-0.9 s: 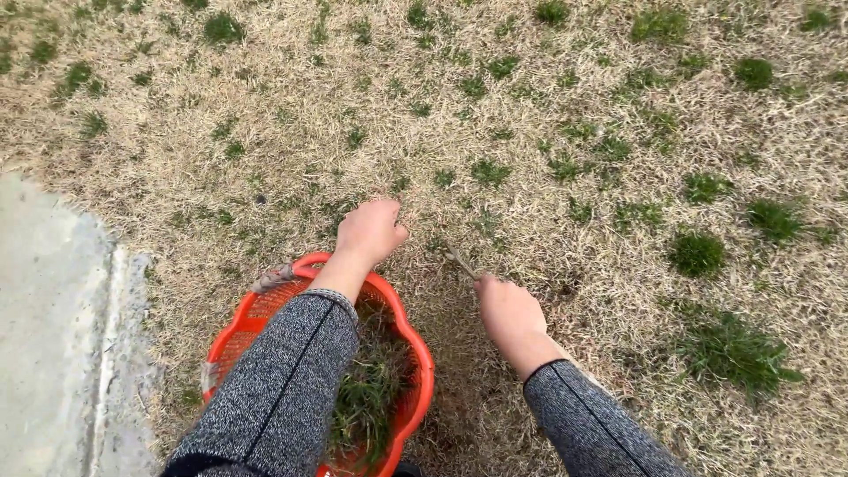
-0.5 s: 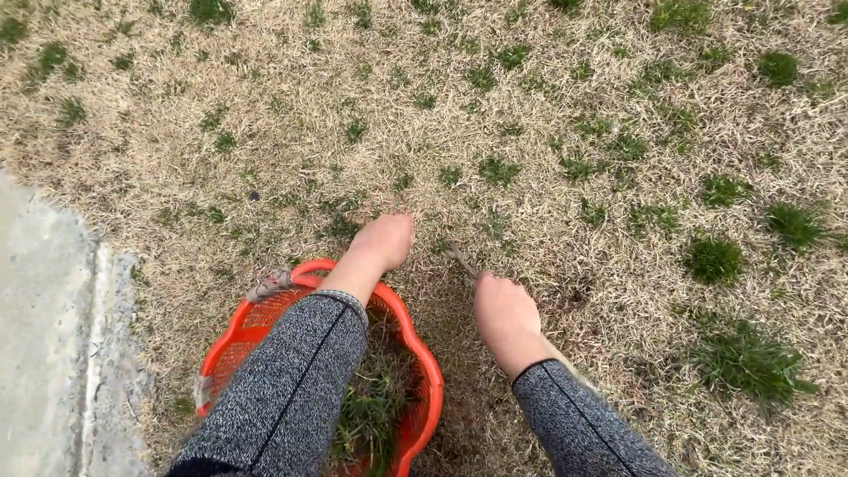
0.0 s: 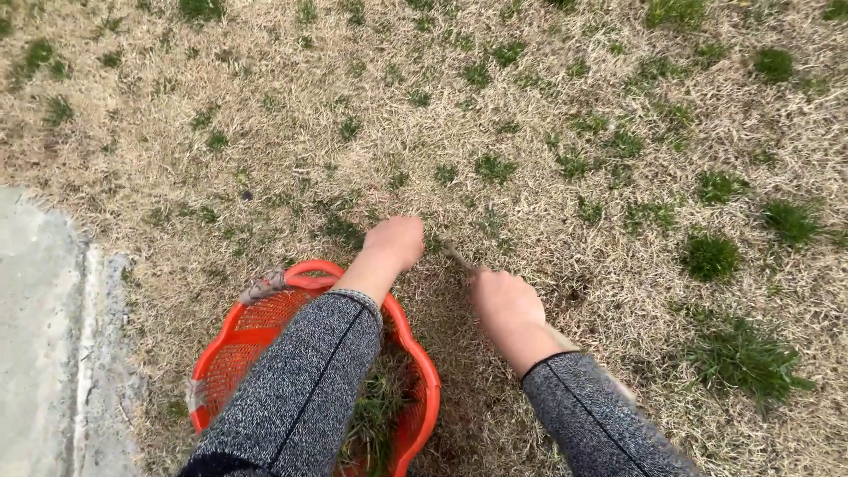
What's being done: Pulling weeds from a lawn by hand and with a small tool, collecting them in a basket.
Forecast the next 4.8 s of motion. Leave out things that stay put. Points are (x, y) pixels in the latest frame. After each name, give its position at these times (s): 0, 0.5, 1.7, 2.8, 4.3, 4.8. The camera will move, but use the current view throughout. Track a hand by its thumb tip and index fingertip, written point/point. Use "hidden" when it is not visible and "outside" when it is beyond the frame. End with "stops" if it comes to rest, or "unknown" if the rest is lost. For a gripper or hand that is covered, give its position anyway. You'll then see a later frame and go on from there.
small weeding tool with wooden handle: (476, 277) (471, 288) (493, 287) (506, 306) (517, 323) (512, 320)
left hand: (418, 247)/(415, 252) (429, 248)/(420, 251) (431, 234)/(424, 240) (420, 246)/(421, 251) (403, 235)/(404, 238) (406, 204)/(408, 210)
right hand: (478, 292)/(478, 295) (468, 280)/(464, 301) (488, 299)/(492, 300) (502, 313)/(500, 321) (513, 333)/(511, 341) (509, 332)/(506, 335)

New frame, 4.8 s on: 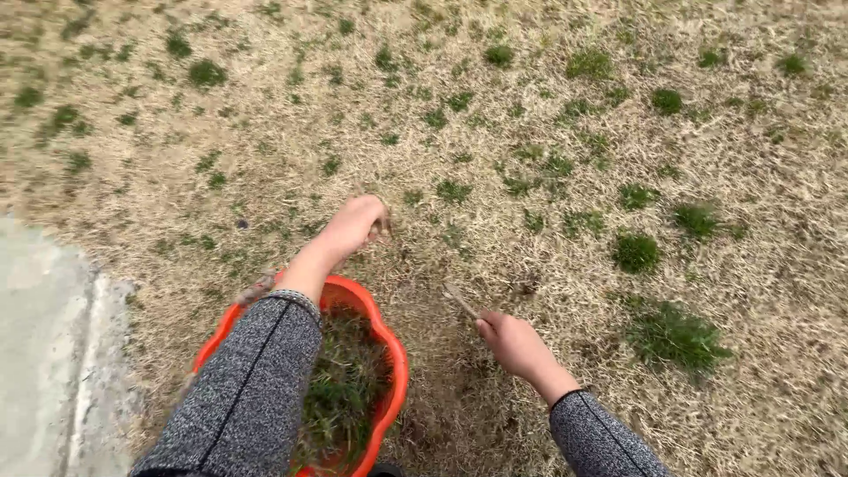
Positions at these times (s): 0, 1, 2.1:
small weeding tool with wooden handle: (480, 319) (610, 310) (657, 273)
left hand: (380, 217)/(382, 224) (429, 270)/(412, 274) (601, 234)/(597, 259)
right hand: (478, 328)/(476, 335) (612, 317)/(617, 330) (655, 284)/(651, 289)

